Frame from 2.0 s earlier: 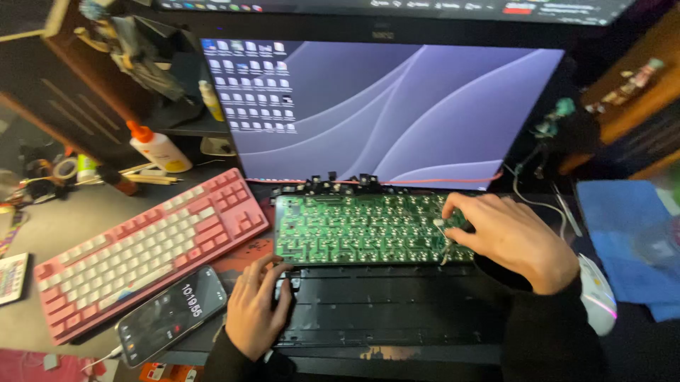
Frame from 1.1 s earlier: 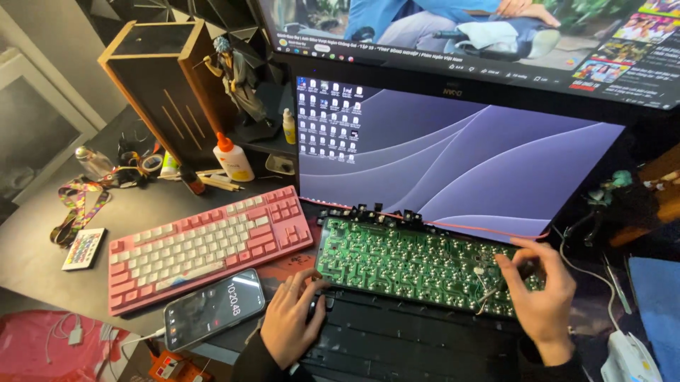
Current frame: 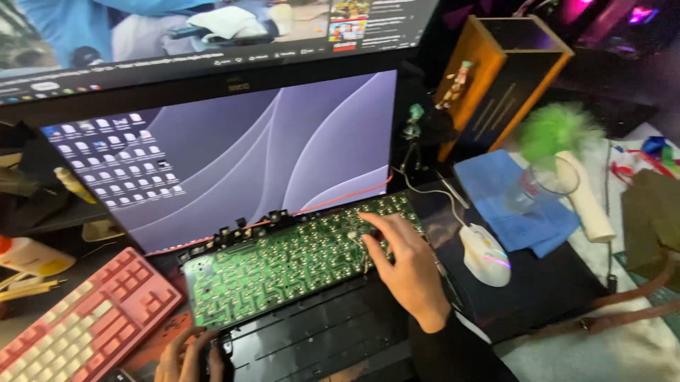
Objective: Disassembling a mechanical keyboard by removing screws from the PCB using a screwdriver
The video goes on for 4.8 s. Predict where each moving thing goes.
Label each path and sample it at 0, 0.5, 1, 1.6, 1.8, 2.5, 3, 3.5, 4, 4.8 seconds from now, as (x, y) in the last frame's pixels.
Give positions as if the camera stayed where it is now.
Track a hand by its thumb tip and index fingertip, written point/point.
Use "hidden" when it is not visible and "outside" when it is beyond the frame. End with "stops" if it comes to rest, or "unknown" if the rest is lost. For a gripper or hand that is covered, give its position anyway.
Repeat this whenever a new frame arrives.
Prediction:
black-handled screwdriver: (370, 242) (370, 245) (371, 248) (375, 247) (377, 246) (382, 245) (384, 242) (379, 241) stops
right hand: (365, 240)/(363, 214) (349, 262)/(331, 243) (378, 251)/(368, 233) (378, 242)/(377, 232) (393, 233)/(379, 225) (399, 231)/(387, 217) (405, 225)/(390, 220) (383, 237)/(393, 210) (380, 236)/(388, 220) (384, 234)/(390, 216)

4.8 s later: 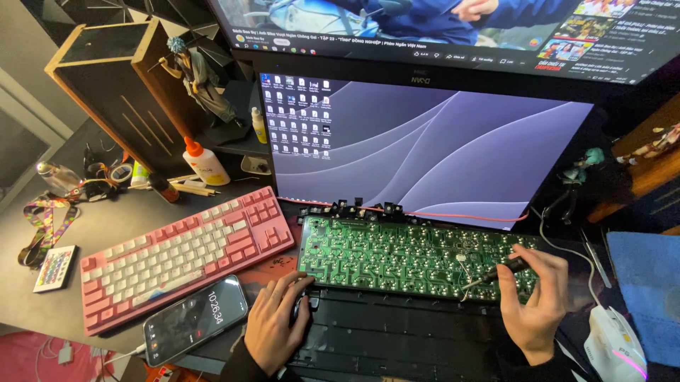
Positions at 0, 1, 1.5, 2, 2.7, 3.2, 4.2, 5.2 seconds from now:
right hand: (504, 265)/(520, 249) (501, 271)/(509, 260) (504, 273)/(513, 254) (488, 275)/(518, 258) (491, 273)/(509, 256) (492, 273)/(505, 263) (492, 275)/(504, 260) (511, 274)/(507, 252)

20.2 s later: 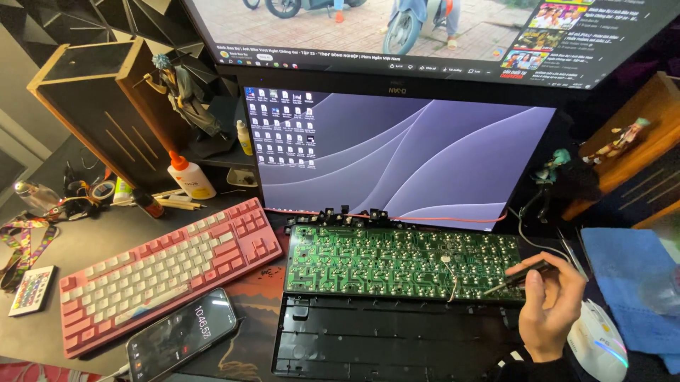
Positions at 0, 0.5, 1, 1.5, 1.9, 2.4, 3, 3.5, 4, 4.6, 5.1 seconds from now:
right hand: (534, 274)/(547, 257) (532, 273)/(547, 259) (529, 270)/(542, 253) (530, 274)/(544, 263) (521, 274)/(536, 269) (522, 275)/(535, 267) (522, 273)/(533, 265) (526, 277)/(535, 266) (534, 277)/(543, 261) (533, 276)/(541, 265) (534, 277)/(547, 257)

